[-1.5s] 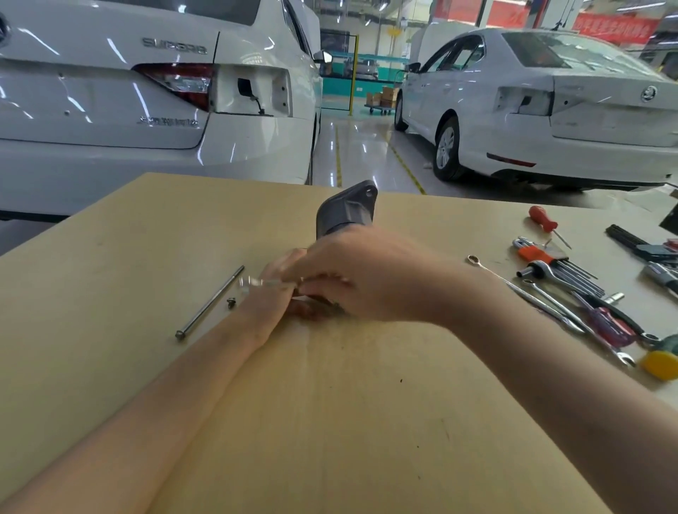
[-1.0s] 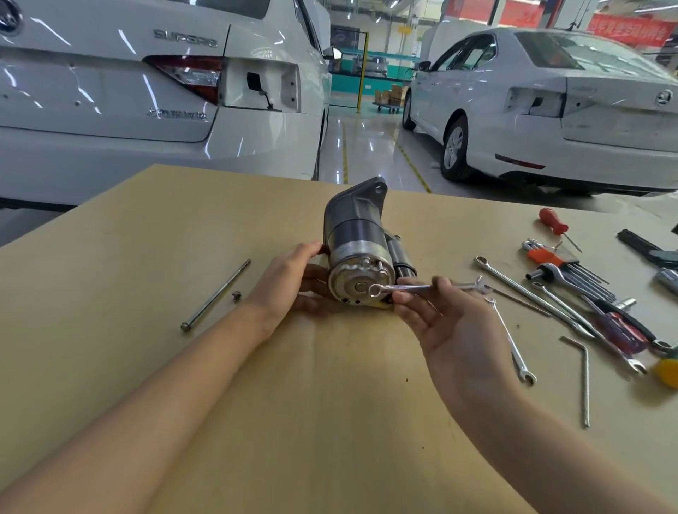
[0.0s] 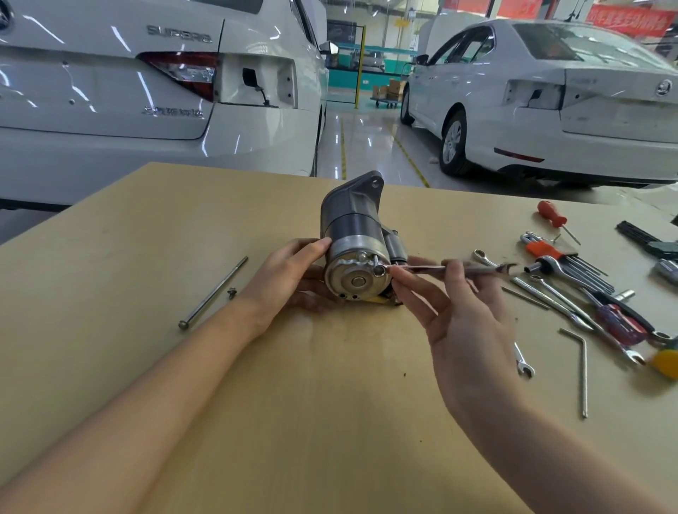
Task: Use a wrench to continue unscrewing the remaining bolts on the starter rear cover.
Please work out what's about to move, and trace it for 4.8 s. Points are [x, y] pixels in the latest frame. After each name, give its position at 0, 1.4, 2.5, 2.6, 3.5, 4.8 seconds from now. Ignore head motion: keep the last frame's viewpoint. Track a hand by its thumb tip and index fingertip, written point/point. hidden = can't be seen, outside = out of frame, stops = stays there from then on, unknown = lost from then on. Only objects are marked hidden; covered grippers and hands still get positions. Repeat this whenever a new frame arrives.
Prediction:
silver combination wrench: [445, 268] [429, 278] [412, 278] [407, 269] [433, 275] [321, 306]
right hand: [451, 260]/[442, 267] [427, 274]/[428, 272] [397, 280]/[392, 291] [396, 269]/[389, 271] [430, 264]/[431, 269] [326, 294]/[335, 298]

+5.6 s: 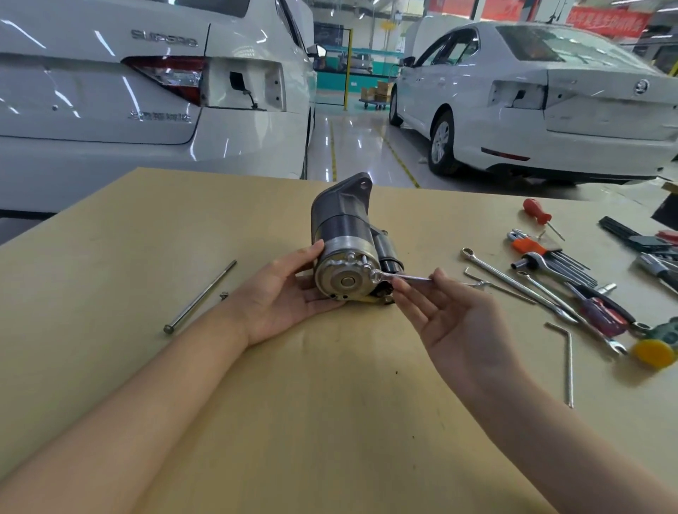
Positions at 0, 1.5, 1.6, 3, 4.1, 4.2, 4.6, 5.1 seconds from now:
silver combination wrench: [428, 280] [300, 305] [325, 253] [334, 222] [426, 271] [430, 269] [430, 233] [298, 327]
right hand: [423, 273]/[429, 282] [321, 288]/[312, 306] [333, 266]/[330, 263] [331, 238]/[312, 242] [419, 261]/[418, 267] [421, 261]/[423, 267] [405, 239]/[413, 245] [311, 321]/[316, 327]

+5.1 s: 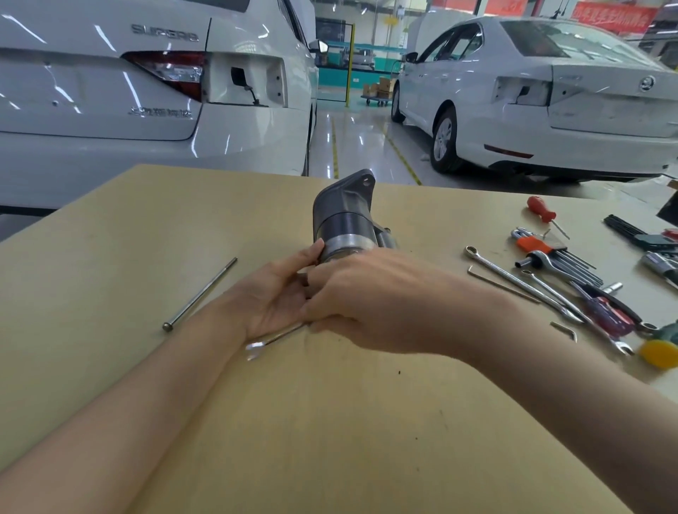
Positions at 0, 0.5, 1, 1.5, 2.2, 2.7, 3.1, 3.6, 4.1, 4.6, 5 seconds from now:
silver combination wrench: [300, 326] [433, 278] [434, 273] [393, 205] [428, 269] [438, 257] [416, 218] [292, 307] [435, 270] [440, 262] [306, 305]
right hand: [313, 320]/[318, 326] [419, 270]/[416, 276] [421, 269]/[425, 272] [378, 220]/[374, 214] [412, 267]/[412, 269] [427, 254]/[430, 257] [396, 232]/[400, 231] [319, 300]/[301, 301] [419, 262]/[417, 270] [423, 258]/[421, 263] [318, 286]/[299, 300]

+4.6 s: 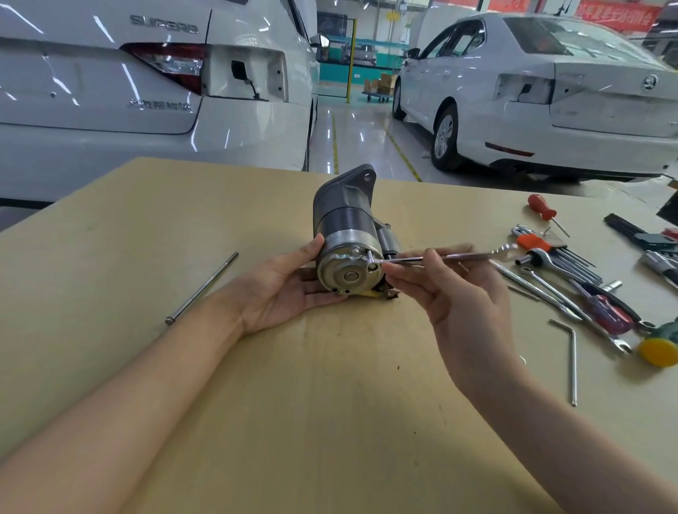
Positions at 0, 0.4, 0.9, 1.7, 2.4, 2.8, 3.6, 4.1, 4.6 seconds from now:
silver combination wrench: [441, 258] [306, 299] [426, 273] [441, 237] [369, 275] [430, 269] [298, 248] [407, 273] [438, 262]
left hand: [334, 245]/[350, 260] [318, 248]/[344, 254] [329, 238]/[344, 256] [331, 246]/[350, 258] [320, 241]/[346, 260] [323, 239]/[345, 256] [324, 246]/[345, 256] [320, 239]/[342, 256] [334, 245]/[348, 255]
right hand: [423, 253]/[421, 259] [318, 280]/[299, 294] [409, 272]/[405, 277] [414, 243]/[421, 243] [354, 290]/[360, 287] [417, 263]/[421, 266] [321, 249]/[299, 243] [378, 283]/[387, 286] [424, 255]/[426, 257]

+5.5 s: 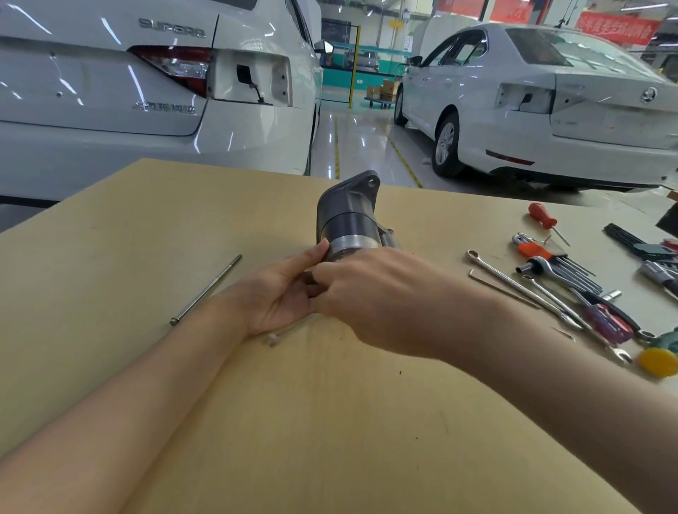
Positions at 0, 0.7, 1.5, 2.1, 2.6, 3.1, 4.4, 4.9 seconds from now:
silver combination wrench: [311, 316] [436, 284] [321, 307] [441, 271] [448, 271] [322, 307] [372, 217] [340, 303]
right hand: [332, 304]/[331, 324] [419, 280]/[428, 283] [339, 282]/[320, 294] [428, 263]/[425, 268] [425, 269]/[431, 274] [336, 288]/[321, 303] [371, 236]/[362, 232] [359, 314]/[352, 311]

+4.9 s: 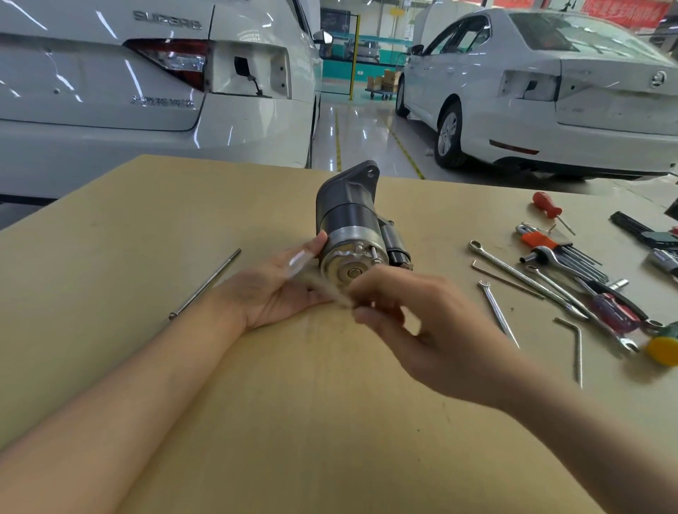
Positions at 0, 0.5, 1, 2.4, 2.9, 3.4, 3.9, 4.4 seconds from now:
silver combination wrench: [339, 297] [444, 267] [388, 204] [446, 226] [315, 312] [440, 269] [447, 225] [313, 316]
right hand: [359, 308]/[352, 305] [424, 265]/[424, 259] [373, 234]/[363, 201] [404, 248]/[416, 237] [344, 299]/[322, 310] [418, 269]/[413, 262] [402, 249]/[411, 237] [341, 304]/[324, 310]

